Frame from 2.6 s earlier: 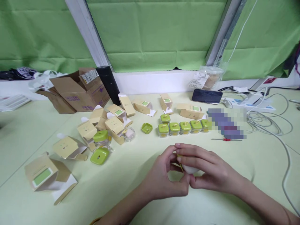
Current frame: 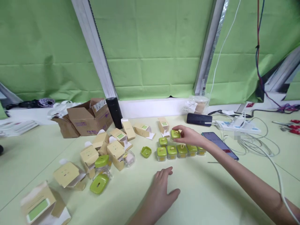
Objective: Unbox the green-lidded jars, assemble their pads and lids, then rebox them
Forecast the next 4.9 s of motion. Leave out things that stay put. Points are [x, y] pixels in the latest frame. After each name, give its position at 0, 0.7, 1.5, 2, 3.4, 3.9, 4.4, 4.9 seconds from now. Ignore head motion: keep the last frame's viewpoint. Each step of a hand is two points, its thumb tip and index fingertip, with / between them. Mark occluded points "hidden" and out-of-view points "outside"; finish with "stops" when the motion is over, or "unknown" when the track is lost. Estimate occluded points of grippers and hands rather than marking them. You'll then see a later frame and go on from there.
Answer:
green-lidded jar with white pad: [176, 134] [172, 140] stops
green jar lid: [146, 152] [146, 152] [146, 152] [146, 152] [148, 150] [148, 151] [173, 167] [177, 128]
clear jar base: [129, 160] [127, 162] [172, 186] [170, 181] [168, 174] stops
pale pink rounded pad: [130, 158] [128, 160] [174, 184] [173, 180] [189, 164] [182, 169] [184, 168] [187, 166]
yellow pull ring: hidden hidden [173, 186] [173, 187] [191, 171] [189, 167] [186, 163] hidden
left hand: [177, 193]/[174, 171] [179, 206]/[178, 180] [179, 206]/[173, 170] [175, 194]/[173, 174] [160, 161]/[154, 151] [154, 156]/[150, 147] [178, 177]/[173, 159] [176, 127]/[176, 115]
right hand: [176, 141]/[173, 131] [134, 162]/[130, 149] [185, 198]/[168, 182] [176, 186]/[178, 185] [186, 154]/[183, 166] [181, 172]/[177, 163] [184, 167]/[184, 162] [185, 131]/[181, 130]

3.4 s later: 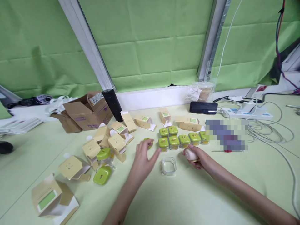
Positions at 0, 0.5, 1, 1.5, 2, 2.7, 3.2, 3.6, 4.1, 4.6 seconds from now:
green jar lid: [148, 142] [148, 143] [174, 158] [178, 117] [177, 124] [174, 139] [176, 147] [175, 133] [162, 129] [165, 133]
pale pink rounded pad: [190, 154] [183, 160] [185, 159] [188, 158] [188, 158] [188, 158] [188, 158] [188, 158] [185, 157] [173, 132]
yellow pull ring: [193, 161] [190, 158] [187, 155] hidden hidden [176, 139] [174, 142] [174, 132] hidden hidden
left hand: [160, 152]/[153, 142] [154, 147]/[150, 139] [179, 168]/[173, 151] [175, 116]/[175, 102] [176, 125]/[180, 123] [177, 138]/[177, 136] [178, 138]/[171, 139] [167, 128]/[174, 126] [159, 127]/[162, 125] [163, 131]/[166, 126]
right hand: [187, 145]/[184, 156] [182, 163]/[178, 153] [185, 159]/[185, 154] [186, 121]/[180, 120] [182, 124]/[177, 126] [176, 154]/[166, 124] [179, 150]/[169, 133] [175, 146]/[172, 122] [192, 157]/[184, 158] [173, 136]/[176, 128]

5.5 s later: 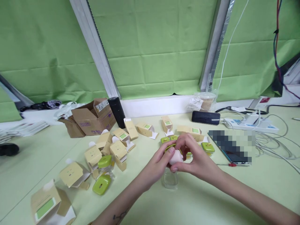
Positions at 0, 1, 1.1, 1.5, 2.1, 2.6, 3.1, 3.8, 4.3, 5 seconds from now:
green jar lid: [171, 150] [170, 151] [170, 152] [163, 152] [164, 150] [172, 143] stops
pale pink rounded pad: [176, 158] [177, 153] [177, 154] [171, 152] [171, 151] [173, 157] [170, 154] [171, 152] stops
left hand: [174, 146]/[178, 143] [180, 165]/[178, 142] [179, 164]/[178, 145] [176, 161]/[175, 144] [175, 160]/[176, 145] [176, 165]/[176, 150] [175, 162]/[174, 147] [175, 161]/[174, 145] stops
right hand: [170, 165]/[177, 153] [179, 167]/[183, 152] [180, 169]/[183, 152] [198, 139]/[194, 138] [215, 133]/[215, 130] [215, 142]/[225, 136] [238, 158]/[229, 135] [235, 153]/[229, 135] [236, 155]/[229, 133] [236, 152]/[226, 131]

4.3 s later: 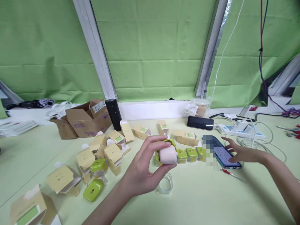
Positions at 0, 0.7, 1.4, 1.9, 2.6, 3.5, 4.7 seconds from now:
green jar lid: [167, 146] [167, 145] [171, 147] [171, 153] [170, 150] [169, 154] [171, 167]
pale pink rounded pad: [168, 156] [167, 154] [173, 158] [172, 162] [170, 159] [169, 164] [174, 182]
left hand: [172, 164]/[172, 148] [172, 162]/[172, 147] [175, 166]/[178, 152] [176, 175]/[177, 158] [174, 168]/[176, 153] [180, 163]/[174, 152] [189, 196]/[173, 169]
right hand: [229, 160]/[222, 138] [228, 157]/[220, 137] [199, 147]/[192, 137] [178, 173]/[181, 159] [177, 170]/[177, 151] [179, 172]/[177, 162] [186, 180]/[178, 168]

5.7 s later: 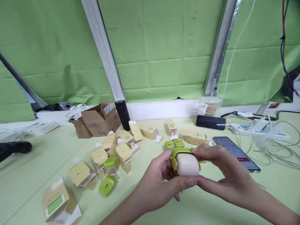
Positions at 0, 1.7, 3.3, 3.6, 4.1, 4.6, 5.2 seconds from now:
green jar lid: [183, 154] [178, 171] [158, 147] [163, 144] stops
yellow pull ring: hidden [180, 164] [157, 145] [163, 142] stops
green jar lid: [107, 185] [107, 185] [107, 185] [107, 185] [111, 182] [151, 191] [172, 160]
clear jar base with pad: [113, 177] [113, 177] hidden hidden [115, 179] [157, 187] [190, 177]
right hand: [193, 179]/[195, 157] [179, 180]/[174, 164] [177, 190]/[169, 173] [177, 189]/[169, 174] [178, 190]/[169, 179] [177, 186]/[170, 176] [192, 177]/[187, 173]

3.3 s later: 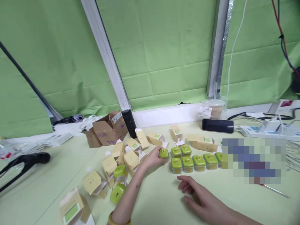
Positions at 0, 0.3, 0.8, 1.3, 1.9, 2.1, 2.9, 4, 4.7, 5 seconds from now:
green jar lid: [118, 193] [118, 193] [121, 190] [160, 199] [178, 166] [178, 172] [190, 177] [194, 183] [193, 179] [193, 180]
clear jar base with pad: hidden hidden [125, 187] [165, 195] [198, 184] [195, 188] [195, 196] stops
yellow pull ring: hidden hidden hidden hidden [199, 184] [196, 187] [196, 173] hidden hidden hidden
left hand: [166, 161]/[165, 151] [166, 155]/[166, 144] [127, 192]/[122, 182] [163, 207]/[160, 186] [181, 163]/[181, 158] [175, 161]/[183, 164] [187, 178]/[190, 169] [194, 184]/[191, 187] [189, 178]/[193, 181] [192, 181]/[190, 181]
right hand: [187, 198]/[177, 180] [186, 197]/[177, 181] [187, 199]/[178, 186] [186, 194]/[178, 184] [200, 184]/[195, 179] [196, 190]/[194, 188] [194, 176]/[196, 178] [195, 183]/[197, 188] [196, 181]/[193, 186] [192, 182]/[190, 187]

